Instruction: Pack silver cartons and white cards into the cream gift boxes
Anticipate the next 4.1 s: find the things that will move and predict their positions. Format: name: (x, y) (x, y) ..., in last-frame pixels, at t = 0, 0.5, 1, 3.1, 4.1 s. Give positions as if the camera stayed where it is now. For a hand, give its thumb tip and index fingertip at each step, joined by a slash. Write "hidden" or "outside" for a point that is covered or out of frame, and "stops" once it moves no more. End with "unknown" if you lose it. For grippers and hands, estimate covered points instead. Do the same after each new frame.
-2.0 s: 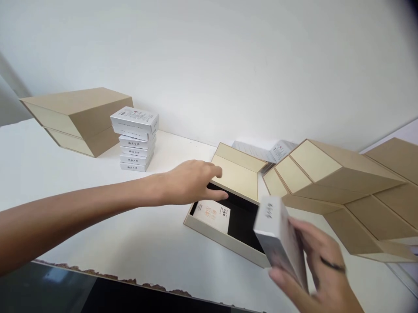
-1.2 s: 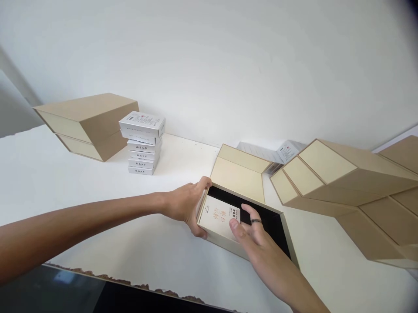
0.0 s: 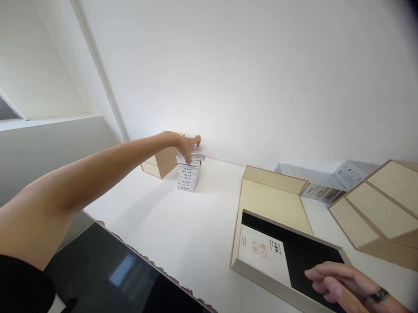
silver carton: (193, 151) (248, 169) (330, 259) hidden hidden
silver carton: (194, 158) (258, 189) (360, 311) (336, 286) (310, 284)
left hand: (190, 165)/(199, 146) (258, 191)/(256, 182) (357, 278)/(351, 288) (276, 302)/(278, 249) (264, 297)/(282, 261)

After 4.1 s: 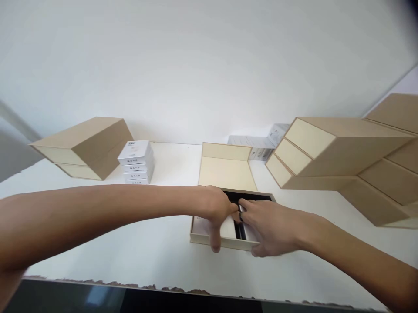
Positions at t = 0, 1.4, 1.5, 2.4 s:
cream gift box: (229, 204) (238, 210) (248, 216) (237, 212)
silver carton: (251, 228) (261, 225) stops
left hand: (219, 256)/(235, 217) (191, 176)/(198, 178) (179, 219)/(191, 220) (200, 180)/(202, 181)

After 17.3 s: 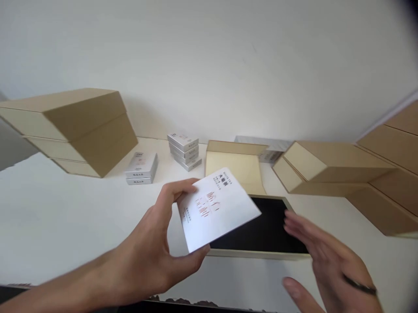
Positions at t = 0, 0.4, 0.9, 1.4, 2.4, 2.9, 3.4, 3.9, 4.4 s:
cream gift box: (251, 209) (251, 209) (251, 209) (244, 206) (243, 213) stops
silver carton: (216, 207) (260, 210) (232, 223) hidden hidden hidden hidden hidden hidden
silver carton: hidden (316, 236) (268, 203) (231, 219) (232, 239) stops
silver carton: (141, 165) (141, 165) (141, 165) (141, 165) (144, 162) (233, 198) (293, 220) (281, 242) hidden
silver carton: (140, 180) (140, 180) (140, 180) (140, 180) (148, 173) (237, 225) (408, 281) (331, 215) (269, 235)
left hand: (203, 246)/(194, 190) (244, 234)/(240, 188) (220, 214)/(219, 200) (211, 255)/(216, 196) (155, 174)/(136, 157) (215, 231)/(216, 171) (287, 252)/(277, 199) (281, 253)/(258, 216) (253, 276)/(245, 229)
right hand: (287, 260)/(301, 225) (313, 262)/(342, 207) (273, 228)/(271, 190) (243, 259)/(230, 200) (249, 245)/(248, 203) (261, 248)/(275, 182) outside (335, 242)/(366, 186) (280, 278)/(253, 220)

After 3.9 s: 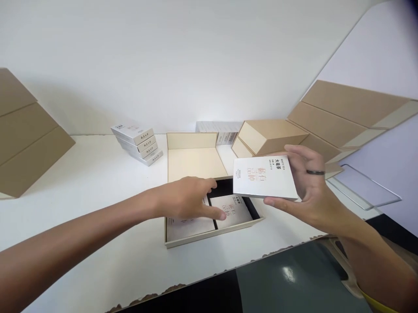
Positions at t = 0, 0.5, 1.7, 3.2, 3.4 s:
silver carton: (264, 178) (225, 208) (222, 213) (221, 221) (219, 214)
left hand: (229, 220)/(216, 194) (208, 248)/(204, 209) (191, 144)/(187, 136) (170, 155)/(190, 145) (170, 153)/(189, 144)
right hand: (266, 199)/(284, 149) (233, 241)/(212, 198) (219, 245)/(216, 222) (211, 251)/(223, 235) (207, 251)/(205, 194)

